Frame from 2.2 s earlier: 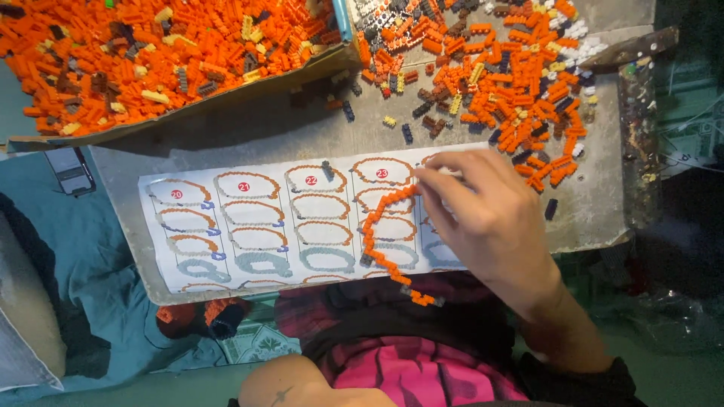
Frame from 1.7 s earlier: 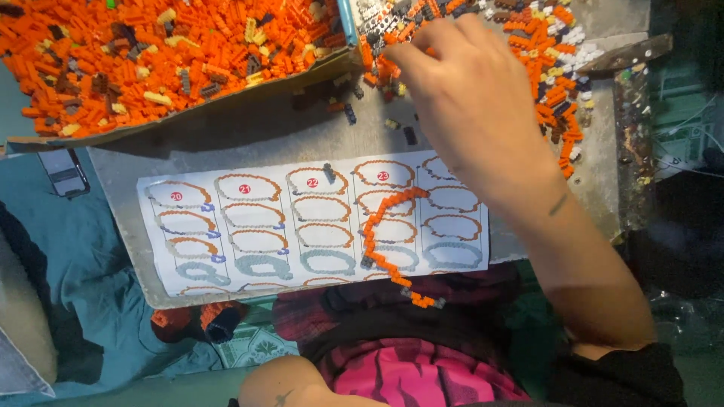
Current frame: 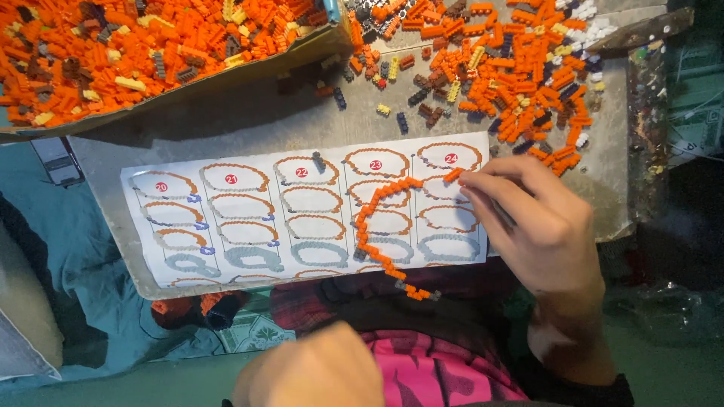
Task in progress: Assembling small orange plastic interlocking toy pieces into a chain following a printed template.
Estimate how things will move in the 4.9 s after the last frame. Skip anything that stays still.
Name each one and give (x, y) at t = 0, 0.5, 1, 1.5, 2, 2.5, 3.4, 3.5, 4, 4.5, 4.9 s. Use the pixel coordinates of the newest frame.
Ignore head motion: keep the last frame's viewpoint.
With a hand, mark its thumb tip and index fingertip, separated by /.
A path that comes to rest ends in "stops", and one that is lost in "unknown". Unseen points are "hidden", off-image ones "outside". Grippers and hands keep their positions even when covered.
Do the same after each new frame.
curved orange brick chain: (364, 215) (368, 209) (361, 201) (370, 210) (370, 210) (369, 210) (368, 210) (369, 210) (356, 207) (366, 200) (369, 197)
orange toy brick: (452, 175) (455, 175) (455, 175) (455, 175) hidden hidden (441, 177) (442, 176) (436, 183) (441, 188) (438, 188)
small orange toy brick: hidden (442, 197) (437, 195) (422, 188) (407, 185) (405, 185) hidden hidden hidden hidden hidden
left hand: outside (385, 215)/(392, 198) (370, 214)/(376, 198) (394, 215)/(402, 195) (391, 213)/(398, 192) (390, 213)/(398, 192) (396, 215)/(402, 191) (398, 215)/(402, 191) (409, 226)/(408, 194) stops
right hand: (458, 198)/(462, 182) (443, 204)/(443, 195) (441, 200)/(443, 195) (431, 198)/(429, 188) (421, 190)/(417, 179) (418, 189)/(412, 182) (452, 178)/(453, 166) (452, 178)/(453, 162) (449, 187)/(444, 179) (449, 193)/(448, 187) (450, 195)/(445, 183)

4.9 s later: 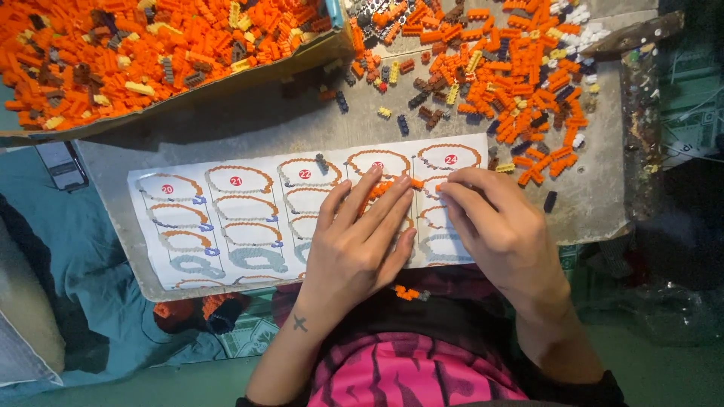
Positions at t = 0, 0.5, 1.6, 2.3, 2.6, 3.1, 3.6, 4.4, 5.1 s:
curved orange brick chain: (371, 198) (370, 198) (370, 198) (382, 191) (356, 214) (356, 227) (357, 208) (364, 200) (360, 195)
orange toy brick: (439, 189) (424, 184) (419, 186) hidden hidden hidden hidden hidden hidden
small orange toy brick: hidden hidden hidden hidden hidden hidden (420, 238) (428, 214) (435, 194)
left hand: (413, 226)/(412, 190) (411, 224)/(413, 191) (411, 226)/(412, 194) (382, 135)/(385, 104) (352, 76)/(361, 84) (386, 161)/(387, 149) (416, 247)/(430, 234) (421, 221)/(420, 179) (410, 224)/(423, 184)
right hand: (451, 195)/(446, 184) (433, 189)/(432, 182) (434, 191)/(429, 185) (426, 185)/(427, 183) (427, 185)/(427, 183) (432, 194)/(431, 186) (426, 245)/(425, 230) (457, 196)/(454, 186) (437, 201)/(442, 195)

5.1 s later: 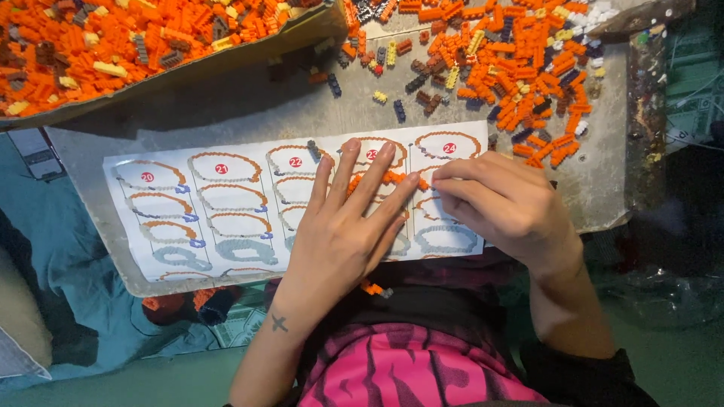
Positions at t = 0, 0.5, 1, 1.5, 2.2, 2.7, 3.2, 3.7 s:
curved orange brick chain: (354, 185) (354, 184) (355, 185) (353, 185) (353, 184) (353, 184) (378, 180) (377, 181)
left hand: (405, 216)/(419, 173) (406, 215)/(418, 174) (406, 216)/(419, 173) (405, 215)/(419, 174) (404, 215)/(418, 174) (403, 215)/(417, 174) (381, 216)/(388, 191) (381, 217)/(382, 186)
right hand: (435, 192)/(440, 185) (431, 196)/(438, 192) (430, 197)/(440, 193) (431, 194)/(442, 192) (427, 191)/(441, 189) (436, 193)/(423, 179) (420, 181)/(427, 183) (485, 89)/(489, 78)

